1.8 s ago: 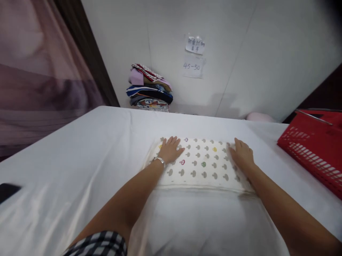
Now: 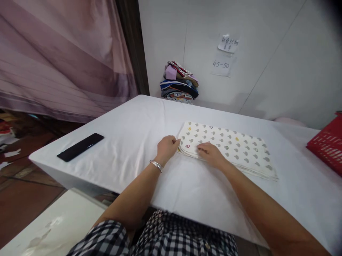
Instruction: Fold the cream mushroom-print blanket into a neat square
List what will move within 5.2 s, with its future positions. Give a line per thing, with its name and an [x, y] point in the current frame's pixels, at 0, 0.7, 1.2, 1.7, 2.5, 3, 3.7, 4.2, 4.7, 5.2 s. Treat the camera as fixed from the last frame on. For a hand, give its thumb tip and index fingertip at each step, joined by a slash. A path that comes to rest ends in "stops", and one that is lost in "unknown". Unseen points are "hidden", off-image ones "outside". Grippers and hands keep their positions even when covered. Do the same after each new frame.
left hand: [179, 140]/[176, 146] [185, 149]/[184, 153] [185, 148]/[183, 152] [187, 146]/[184, 151] [184, 141]/[183, 148] [187, 146]/[183, 150] [184, 146]/[186, 140] [201, 155]/[203, 154] [201, 155]/[202, 156] [200, 154]/[200, 156]
right hand: [199, 150]/[196, 151] [191, 151]/[189, 152] [191, 154]/[189, 153] [193, 149]/[189, 151] [193, 148]/[189, 145] [189, 152]/[186, 148] [225, 161]/[221, 158] [219, 158]/[215, 157] stops

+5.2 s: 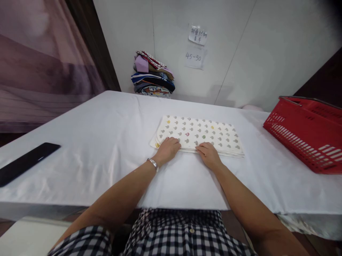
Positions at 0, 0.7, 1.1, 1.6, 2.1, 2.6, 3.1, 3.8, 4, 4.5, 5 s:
left hand: [179, 147]/[180, 150] [176, 146]/[180, 147] [171, 146]/[181, 143] [172, 146]/[177, 146] [178, 148]/[182, 146] [176, 149]/[180, 149] [180, 149]/[180, 151] stops
right hand: [198, 150]/[194, 149] [198, 150]/[194, 148] [202, 151]/[195, 147] [203, 151]/[197, 147] [204, 149]/[198, 146] [202, 152]/[196, 150] [202, 151]/[195, 150] [224, 153]/[220, 150] [224, 154]/[219, 152] stops

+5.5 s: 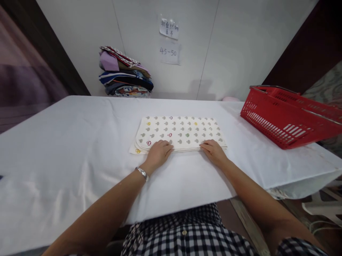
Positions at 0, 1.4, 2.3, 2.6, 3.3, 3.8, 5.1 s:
right hand: [203, 148]/[198, 146] [219, 150]/[214, 146] [219, 146]/[215, 145] [220, 146]/[216, 145] [222, 149]/[216, 145] [221, 148]/[216, 146] [211, 152]/[206, 142]

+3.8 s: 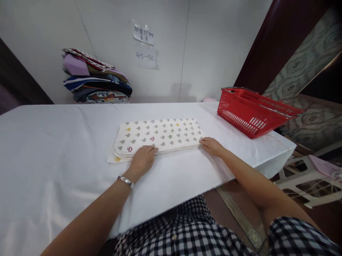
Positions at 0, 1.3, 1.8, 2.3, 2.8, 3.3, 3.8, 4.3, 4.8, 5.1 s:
cream mushroom-print blanket: [160, 137] [164, 137] [167, 138] [166, 137] [166, 138] [164, 138] stops
left hand: [151, 155]/[158, 150] [154, 156]/[158, 154] [138, 160]/[139, 162] [116, 157]/[118, 159] [113, 157]/[115, 159] [116, 160]/[116, 163] [116, 158]/[114, 163] [116, 156]/[118, 163] [115, 158]/[116, 163] [114, 159]/[116, 163]
right hand: [202, 145]/[199, 144] [193, 150]/[188, 142] [176, 158]/[172, 147] [149, 159]/[144, 151] [120, 160]/[124, 160] [121, 156]/[119, 159] [121, 155]/[121, 158] [122, 156]/[120, 158] [123, 156]/[122, 159] [119, 159]/[121, 161]

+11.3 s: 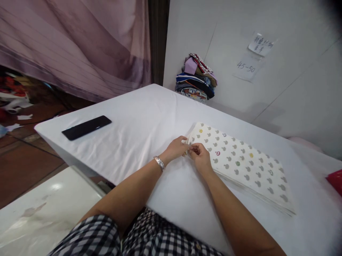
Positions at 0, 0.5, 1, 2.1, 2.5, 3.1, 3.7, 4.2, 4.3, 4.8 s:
cream mushroom-print blanket: [238, 161] [238, 160] [238, 161] [233, 159] [234, 159] [266, 165] [257, 166] [262, 168] [264, 168] [265, 171]
left hand: [188, 147]/[187, 140] [185, 147]/[185, 139] [185, 147]/[183, 137] [184, 146]/[183, 138] [186, 146]/[182, 140] [265, 154]/[271, 143] [270, 198]/[280, 197] [259, 182]/[255, 172] [258, 182]/[254, 170] [247, 184]/[254, 169]
right hand: [189, 150]/[191, 148] [190, 155]/[187, 150] [190, 158]/[186, 151] [198, 155]/[200, 148] [225, 159]/[229, 152] [275, 162]/[258, 154] [271, 175]/[272, 169] [283, 184]/[292, 179] [286, 185]/[296, 179] [290, 188]/[299, 184]

